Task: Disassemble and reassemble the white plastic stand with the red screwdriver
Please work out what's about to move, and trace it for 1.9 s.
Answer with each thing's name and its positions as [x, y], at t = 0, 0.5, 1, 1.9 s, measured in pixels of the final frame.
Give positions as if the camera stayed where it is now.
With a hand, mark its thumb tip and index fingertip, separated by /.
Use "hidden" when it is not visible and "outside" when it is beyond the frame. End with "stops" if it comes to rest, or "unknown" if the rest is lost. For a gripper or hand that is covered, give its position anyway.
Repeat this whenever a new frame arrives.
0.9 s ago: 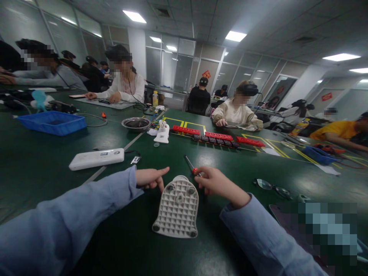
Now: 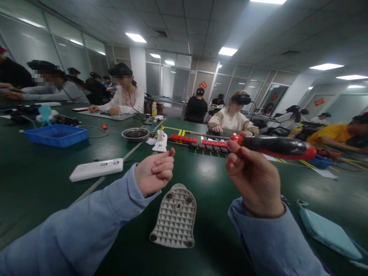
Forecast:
red and black screwdriver: [253, 143] [242, 150] [281, 157] [286, 178]
left hand: [169, 153]/[174, 150] [173, 162]/[173, 156] [173, 153]/[167, 179] [180, 192]/[172, 204]
right hand: [239, 150]/[242, 135] [230, 153]/[229, 137] [301, 147]/[264, 142] [301, 168]/[276, 173]

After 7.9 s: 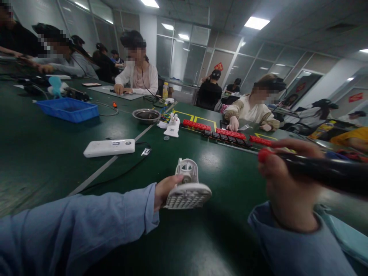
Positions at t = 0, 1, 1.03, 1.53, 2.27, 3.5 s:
white plastic stand: [187, 188] [188, 216] [188, 217] [187, 209] [202, 186] [215, 166]
left hand: [184, 175]/[196, 182] [179, 204]/[191, 194] [179, 204]/[190, 194] [179, 205]/[192, 176] [192, 175]/[194, 139] unknown

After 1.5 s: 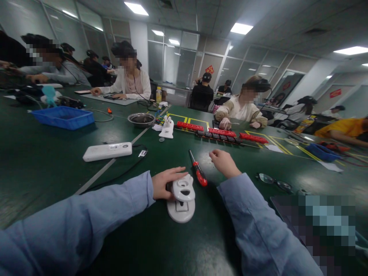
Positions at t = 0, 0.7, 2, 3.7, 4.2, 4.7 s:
white plastic stand: [182, 199] [190, 174] [201, 158] hidden [180, 209] [183, 208]
small white plastic knob: hidden [223, 170] hidden [183, 181] [185, 183] [187, 185]
left hand: [176, 198]/[187, 172] [184, 169]/[186, 138] unknown
right hand: [209, 153]/[208, 158] [195, 150]/[185, 156] [208, 147]/[209, 144] [177, 186]/[175, 175] [172, 179]/[175, 181] [186, 169]/[183, 166]

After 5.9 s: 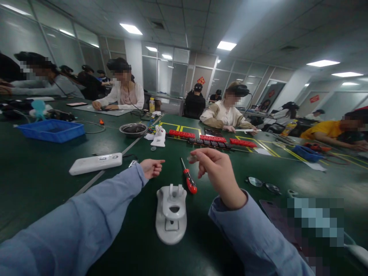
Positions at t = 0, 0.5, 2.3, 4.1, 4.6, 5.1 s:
white plastic stand: [171, 213] hidden [176, 200] stops
red and black screwdriver: [188, 177] [188, 177] [188, 177] hidden [278, 177] [271, 177]
round metal washer: [192, 159] [205, 169] hidden hidden hidden hidden
right hand: [196, 152]/[190, 155] [204, 171]/[206, 173] [183, 184]/[181, 174] unknown

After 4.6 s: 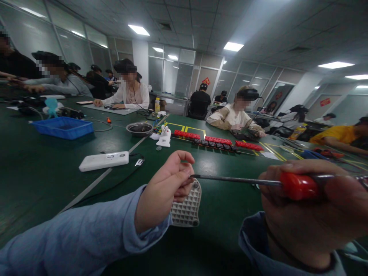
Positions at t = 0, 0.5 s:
red and black screwdriver: [305, 186] [296, 186]
right hand: [274, 176]/[278, 177] [304, 177]/[295, 176]

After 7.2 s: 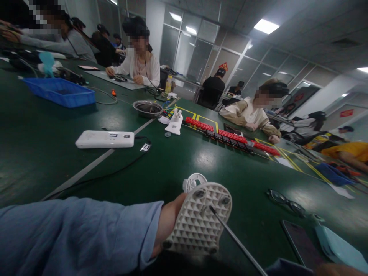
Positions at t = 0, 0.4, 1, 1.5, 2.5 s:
white plastic stand: [199, 217] [199, 194] [191, 225] [191, 226] [205, 165]
red and black screwdriver: hidden hidden [205, 180] [217, 194] [217, 194]
small white plastic knob: hidden hidden [202, 195] [234, 184] hidden
left hand: [197, 189]/[215, 211] [196, 189]/[204, 186] [183, 224]/[205, 200] [180, 222]/[203, 199] [184, 151]/[187, 144]

